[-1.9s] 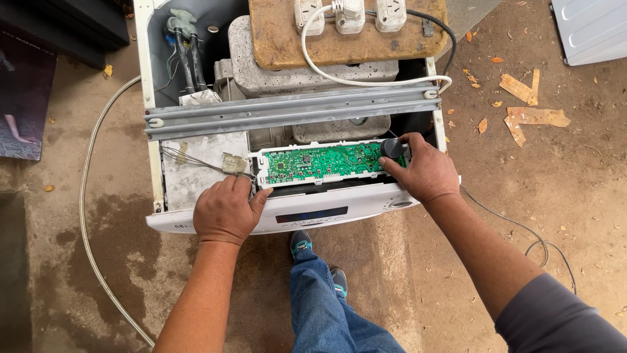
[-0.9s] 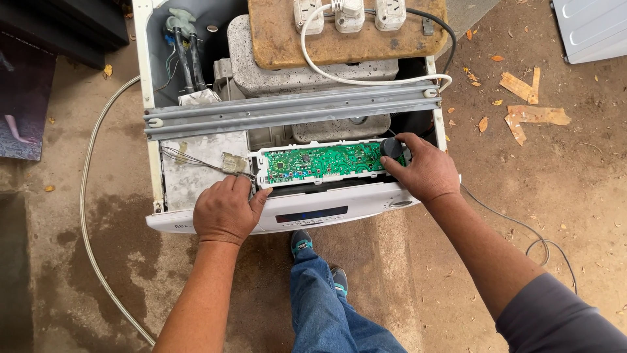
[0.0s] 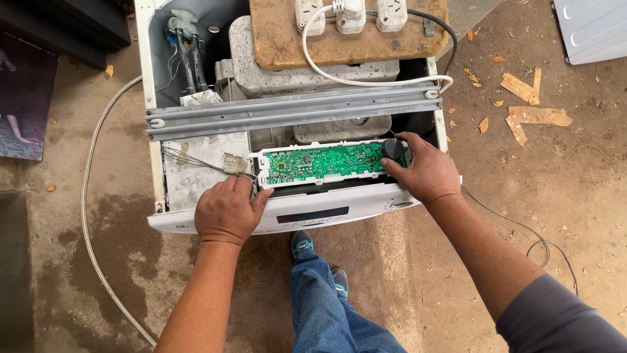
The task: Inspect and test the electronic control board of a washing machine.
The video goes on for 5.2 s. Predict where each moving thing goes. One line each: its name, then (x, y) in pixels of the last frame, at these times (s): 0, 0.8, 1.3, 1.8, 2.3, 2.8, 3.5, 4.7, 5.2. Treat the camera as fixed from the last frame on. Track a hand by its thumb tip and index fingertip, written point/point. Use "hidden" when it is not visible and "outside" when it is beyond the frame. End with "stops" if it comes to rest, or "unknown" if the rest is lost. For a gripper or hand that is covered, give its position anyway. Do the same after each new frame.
green control board in white plastic frame: (327, 163) (321, 155) (325, 165) (328, 161) (342, 160) (323, 170) (334, 175) (326, 175) (328, 166)
round dark selector knob: (393, 148) (393, 141) (389, 149) (389, 150) (398, 149) (390, 152) (412, 121) (202, 116) (202, 116)
white power plug with cord: (351, 9) (351, 9) (336, 19) (330, 16) outside stops
left hand: (272, 192)/(244, 195) (264, 184)/(242, 186) (354, 18)/outside (348, 15)/outside (331, 131)/(330, 103) (345, 191)/(352, 144) (350, 180)/(359, 147) (338, 173)/(345, 151) (347, 187)/(346, 146)
right hand: (384, 163)/(399, 139) (385, 158)/(400, 133) (383, 165)/(398, 138) (383, 167)/(398, 139) (391, 169)/(404, 141) (384, 170)/(396, 146) (400, 125)/(406, 109) (313, 110)/(316, 84) (405, 150)/(402, 149)

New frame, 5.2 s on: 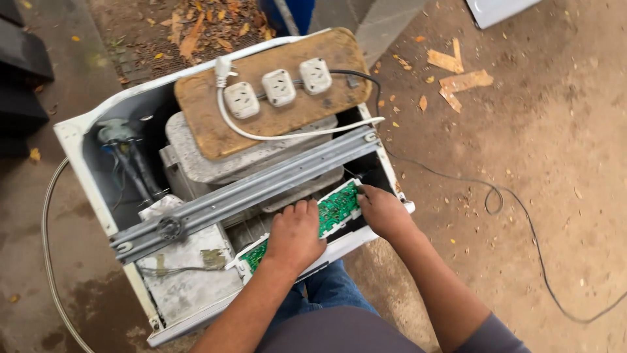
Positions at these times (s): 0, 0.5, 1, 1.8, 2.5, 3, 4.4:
left hand: (322, 243)/(311, 205) (334, 192)/(322, 201) (328, 191)/(315, 205) (273, 246)/(272, 249) (250, 254)/(250, 257) (248, 255)/(248, 264) (246, 262)/(237, 245)
right hand: (363, 198)/(360, 192) (360, 199)/(352, 195) (358, 201)/(352, 199) (365, 207)/(361, 205) (365, 210)/(363, 207) (362, 206)/(360, 204) (369, 214)/(362, 204)

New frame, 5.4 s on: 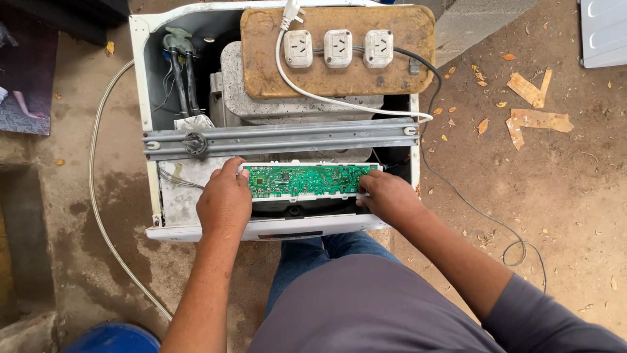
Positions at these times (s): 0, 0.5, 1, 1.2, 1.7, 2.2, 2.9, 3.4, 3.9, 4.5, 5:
green control board in white plastic frame: (309, 180) (310, 182) (312, 184) (312, 183) (313, 185) (311, 184) (308, 186) (306, 192) (309, 188) (307, 194) (307, 196)
left hand: (244, 175)/(244, 167) (246, 176)/(246, 167) (249, 178)/(249, 170) (248, 178)/(248, 169) (252, 178)/(253, 170) (250, 176)/(252, 168) (250, 178)/(251, 172) (250, 181)/(251, 176) (250, 181)/(251, 175) (249, 186)/(250, 180) (248, 192)/(256, 188)
right hand: (357, 208)/(365, 196) (341, 207)/(347, 198) (334, 207)/(337, 196) (331, 205)/(335, 196) (317, 210)/(321, 196) (314, 207)/(319, 198) (305, 214)/(308, 206) (291, 214)/(295, 208) (293, 211)/(301, 207) (280, 219)/(285, 212) (272, 224)/(274, 217)

